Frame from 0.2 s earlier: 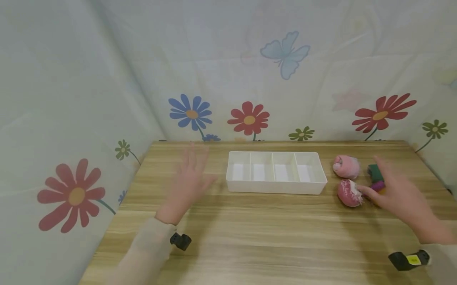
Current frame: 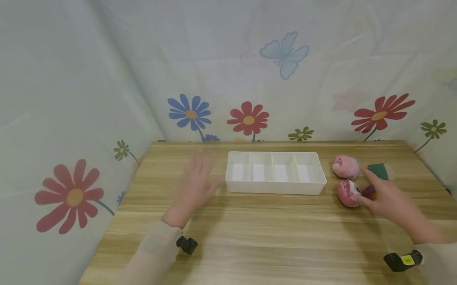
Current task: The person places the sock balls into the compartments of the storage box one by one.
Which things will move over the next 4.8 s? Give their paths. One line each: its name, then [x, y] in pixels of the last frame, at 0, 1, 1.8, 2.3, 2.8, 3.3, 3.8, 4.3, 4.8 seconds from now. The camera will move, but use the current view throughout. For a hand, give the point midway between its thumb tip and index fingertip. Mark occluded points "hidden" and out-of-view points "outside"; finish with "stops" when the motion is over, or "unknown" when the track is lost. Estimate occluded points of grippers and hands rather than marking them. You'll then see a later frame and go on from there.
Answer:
red and white patterned sock ball: [348, 193] [348, 193] [341, 190] [340, 185] [339, 164] [325, 160] [316, 162] [309, 165] [307, 166]
left hand: [213, 166] [226, 171] stops
right hand: [349, 182] [337, 191] [328, 189] [326, 182] [325, 164] [313, 161] [304, 161] [297, 165] [295, 166]

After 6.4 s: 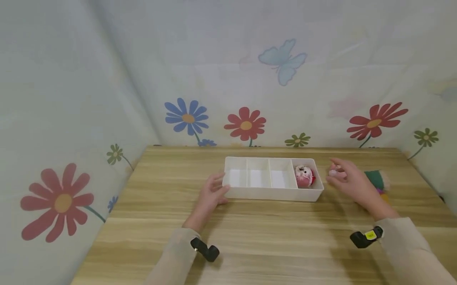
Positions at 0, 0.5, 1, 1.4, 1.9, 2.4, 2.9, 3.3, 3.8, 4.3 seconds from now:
purple and mustard sock ball: [382, 196] [382, 196] [382, 196] [382, 196] [382, 196] [371, 194] [368, 193] [368, 194] [368, 190] [365, 184]
right hand: [321, 167] [344, 165] [356, 171] [366, 178] [371, 187] [364, 192] [363, 193] [363, 193] [362, 188] [360, 181]

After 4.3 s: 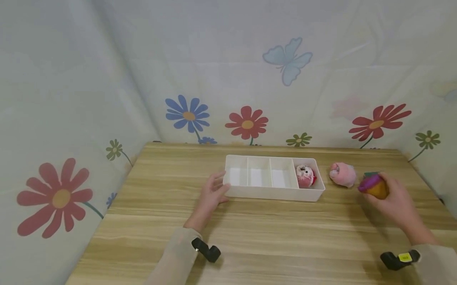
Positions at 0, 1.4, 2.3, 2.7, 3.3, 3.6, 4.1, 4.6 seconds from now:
purple and mustard sock ball: [374, 186] [359, 171] [344, 166] [339, 164] [329, 161] [323, 161] [313, 159] [305, 160]
right hand: [362, 183] [348, 169] [331, 163] [328, 162] [319, 160] [312, 160] [303, 159] [295, 159]

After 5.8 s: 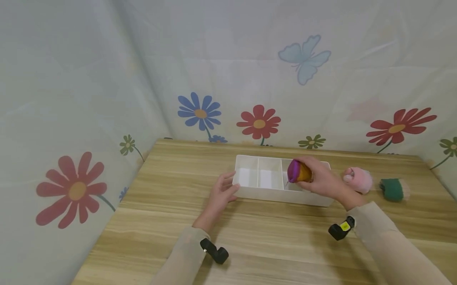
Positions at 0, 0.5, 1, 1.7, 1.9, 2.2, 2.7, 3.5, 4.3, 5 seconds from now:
purple and mustard sock ball: [299, 172] [295, 175] [294, 175] [293, 180] stops
right hand: [289, 171] [286, 173] [284, 174] [289, 173] [294, 172] [301, 168] [314, 165] [334, 167] [345, 166] [346, 172]

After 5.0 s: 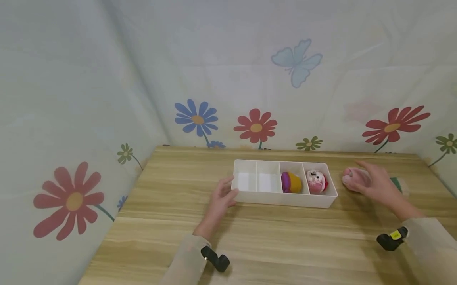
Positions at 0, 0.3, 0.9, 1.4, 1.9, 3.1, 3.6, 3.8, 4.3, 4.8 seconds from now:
light pink sock ball: [355, 179] [354, 178] [354, 176] [352, 176] [351, 176] [352, 169] [348, 166] [343, 165] [329, 162] [314, 162]
right hand: [344, 172] [343, 174] [343, 174] [342, 175] [340, 176] [338, 170] [335, 166] [331, 165] [318, 161] [303, 162]

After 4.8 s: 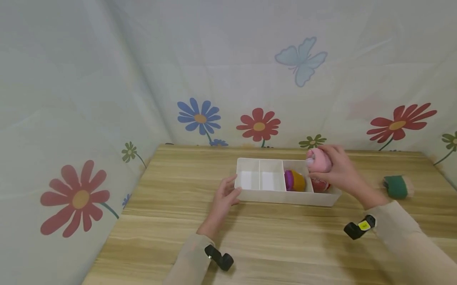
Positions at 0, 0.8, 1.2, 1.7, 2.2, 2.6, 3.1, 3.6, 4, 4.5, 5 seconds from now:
light pink sock ball: [318, 161] [294, 163] [286, 165] [278, 168] [272, 171] [270, 173] [269, 173] [269, 179] stops
right hand: [307, 161] [282, 163] [275, 165] [267, 168] [261, 171] [261, 173] [259, 173] [262, 172] [268, 167] [273, 167] [282, 165]

